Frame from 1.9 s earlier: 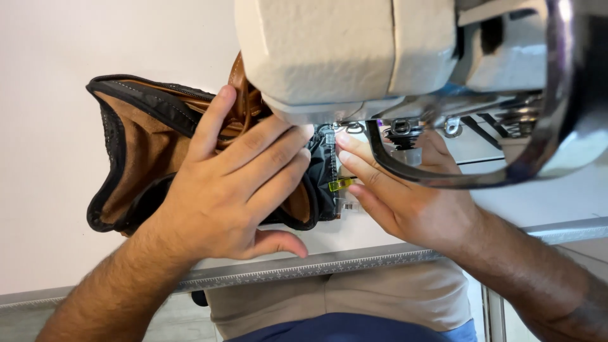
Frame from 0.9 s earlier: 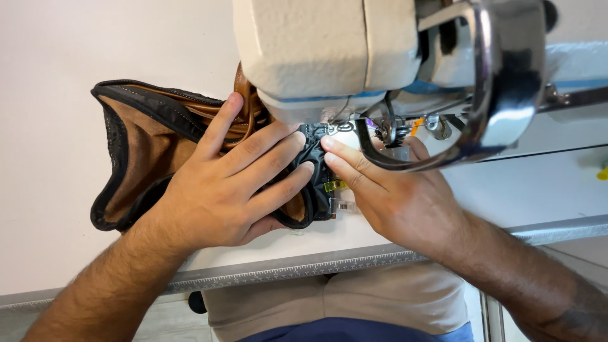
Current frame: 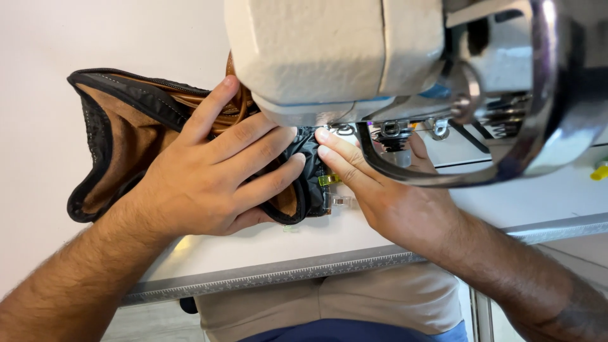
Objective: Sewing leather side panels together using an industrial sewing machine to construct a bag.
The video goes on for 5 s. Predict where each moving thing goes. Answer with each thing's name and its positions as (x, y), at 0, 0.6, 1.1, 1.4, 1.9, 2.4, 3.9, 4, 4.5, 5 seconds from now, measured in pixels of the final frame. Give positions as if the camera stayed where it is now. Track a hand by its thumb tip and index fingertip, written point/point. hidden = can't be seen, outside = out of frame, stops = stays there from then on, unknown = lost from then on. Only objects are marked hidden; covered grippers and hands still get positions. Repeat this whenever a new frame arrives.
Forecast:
brown and black leather bag: (181, 144) (177, 142) (180, 138) (182, 138) (181, 136) (177, 135) (149, 147) (152, 143) (176, 127) (175, 130)
yellow-green sewing clip: (329, 179) (326, 175) (327, 170) (328, 169) (328, 165) hidden (284, 177) (292, 174) (316, 161) (316, 160)
clear sewing clip: (341, 201) (339, 196) (340, 191) (342, 190) (342, 186) (340, 181) (298, 201) (307, 198) (332, 181) (330, 180)
left hand: (292, 214)/(295, 161) (289, 191)/(291, 154) (296, 202)/(288, 152) (297, 200)/(290, 151) (299, 189)/(286, 146) (303, 193)/(288, 144) (239, 204)/(266, 196) (254, 205)/(271, 182) (258, 199)/(299, 163) (261, 198)/(298, 168)
right hand: (370, 174)/(322, 146) (365, 166)/(320, 140) (361, 167)/(324, 140) (362, 166)/(326, 140) (364, 163)/(331, 146) (361, 164)/(322, 149) (333, 186)/(298, 170) (332, 184)/(300, 166) (362, 168)/(320, 145) (356, 181)/(326, 164)

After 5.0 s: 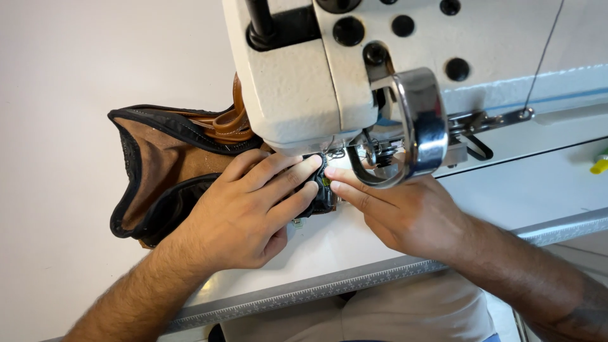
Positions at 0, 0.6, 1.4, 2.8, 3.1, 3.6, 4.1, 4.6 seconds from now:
brown and black leather bag: (209, 167) (206, 167) (210, 165) (206, 163) (203, 161) (205, 161) (204, 159) (203, 154)
yellow-green sewing clip: (327, 181) (325, 179) (328, 176) (323, 174) (321, 173) (320, 169) (320, 166) (324, 159)
clear sewing clip: (341, 197) (339, 196) (340, 193) (336, 192) (334, 190) (330, 185) (330, 183) (328, 174)
left hand: (283, 218)/(312, 188) (281, 215)/(309, 186) (292, 211)/(299, 197) (283, 197)/(299, 183) (269, 191)/(298, 181) (277, 188)/(297, 180) (278, 185)/(298, 175) (277, 178)/(298, 169)
right hand: (365, 196)/(336, 183) (365, 187)/(334, 178) (368, 182)/(337, 174) (356, 187)/(328, 173) (353, 184)/(326, 168) (344, 189)/(327, 166) (348, 180)/(329, 161) (355, 181)/(337, 167)

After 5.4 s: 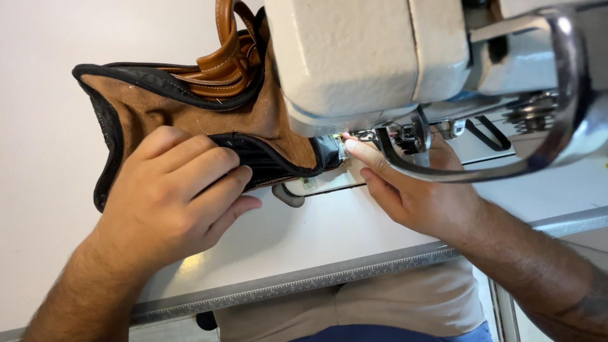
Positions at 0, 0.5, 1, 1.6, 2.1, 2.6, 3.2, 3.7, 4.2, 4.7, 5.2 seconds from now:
brown and black leather bag: (199, 123) (200, 100) (197, 109) (202, 106) (196, 107) (194, 106) (190, 106) (188, 100) (187, 100) (181, 99) (186, 103)
clear sewing clip: (343, 151) (341, 152) (339, 155) (352, 159) hidden hidden hidden hidden hidden (335, 139) (375, 142)
left hand: (264, 187)/(243, 173) (238, 160)/(226, 159) (328, 156)/(313, 160) (290, 159)/(322, 156) (304, 160)/(321, 157) (306, 162)/(318, 154) (304, 157)/(313, 149) (305, 151)/(308, 145) (302, 148)/(307, 142) (302, 145)/(307, 141) (295, 151)/(302, 155)
right hand: (368, 168)/(349, 141) (368, 171)/(350, 141) (367, 173)/(348, 143) (381, 170)/(394, 156) (356, 196)/(346, 160) (358, 197)/(345, 167) (356, 194)/(344, 162) (356, 194)/(344, 160) (353, 193)/(342, 159) (333, 156)/(353, 131) (360, 150)/(378, 134)

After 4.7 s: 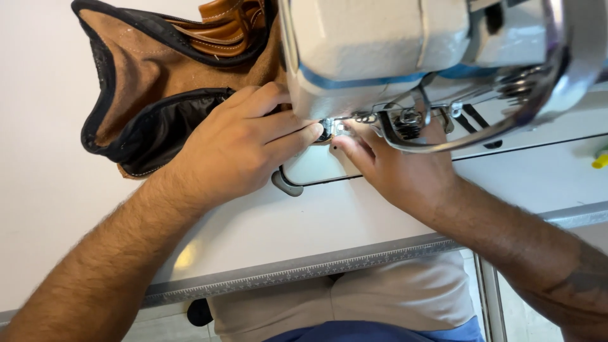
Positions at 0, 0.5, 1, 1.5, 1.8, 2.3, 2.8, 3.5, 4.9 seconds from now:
clear sewing clip: (337, 127) (377, 131) hidden hidden hidden hidden hidden hidden hidden
left hand: (306, 129)/(311, 125) (299, 135)/(306, 140) (308, 137)/(317, 134) (308, 136)/(321, 132) (310, 137)/(321, 130) (306, 132)/(317, 127) (311, 130)/(303, 133) (300, 114)/(303, 128) (283, 76)/(289, 77)
right hand: (334, 145)/(355, 120) (361, 140)/(380, 123) (356, 161)/(356, 139) (341, 181)/(336, 151) (334, 186)/(336, 152) (335, 185)/(334, 146) (330, 186)/(335, 145) (331, 188)/(332, 144) (303, 196)/(313, 141)

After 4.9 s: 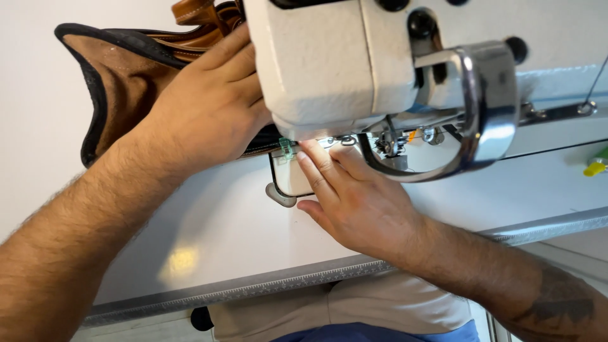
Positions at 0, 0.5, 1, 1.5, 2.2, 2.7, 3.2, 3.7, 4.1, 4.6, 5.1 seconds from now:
brown and black leather bag: (176, 87) (215, 84) (217, 89) (215, 86) (173, 103) stops
black smartphone: hidden hidden outside outside outside outside outside (102, 316) (193, 331) outside (200, 340)
left hand: (268, 90)/(275, 91) (295, 130)/(285, 68) (292, 134)/(292, 59) (291, 140)/(277, 68) outside outside outside (175, 320)/outside outside outside outside
right hand: (292, 205)/(301, 152) (295, 208)/(293, 155) (307, 204)/(298, 149) (308, 202)/(299, 148) (321, 211)/(310, 177) unknown

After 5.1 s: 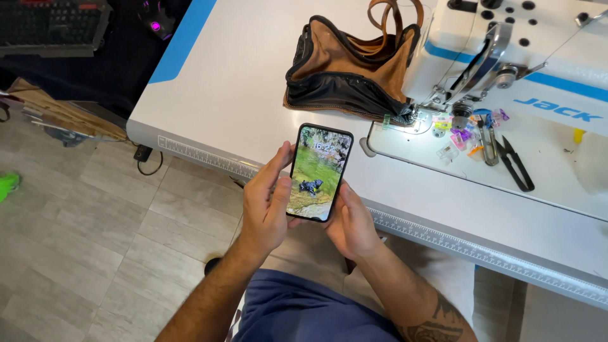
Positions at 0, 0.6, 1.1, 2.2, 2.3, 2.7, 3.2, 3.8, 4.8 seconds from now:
black smartphone: (317, 173) (297, 188) (287, 198) (294, 195) stops
left hand: (284, 178)/(286, 144) (267, 181)/(267, 148) (268, 181)/(262, 141) (267, 208)/(267, 149) (267, 208)/(267, 149) (269, 211)/(274, 154) (268, 210)/(271, 154) (267, 210)/(271, 153) (273, 205)/(272, 152)
right hand: (347, 180)/(318, 170) (287, 229)/(286, 188) (283, 238)/(279, 203) (292, 231)/(287, 199) (292, 230)/(286, 199) (308, 204)/(294, 200) (297, 222)/(289, 203) (295, 227)/(284, 204) (314, 196)/(293, 198)

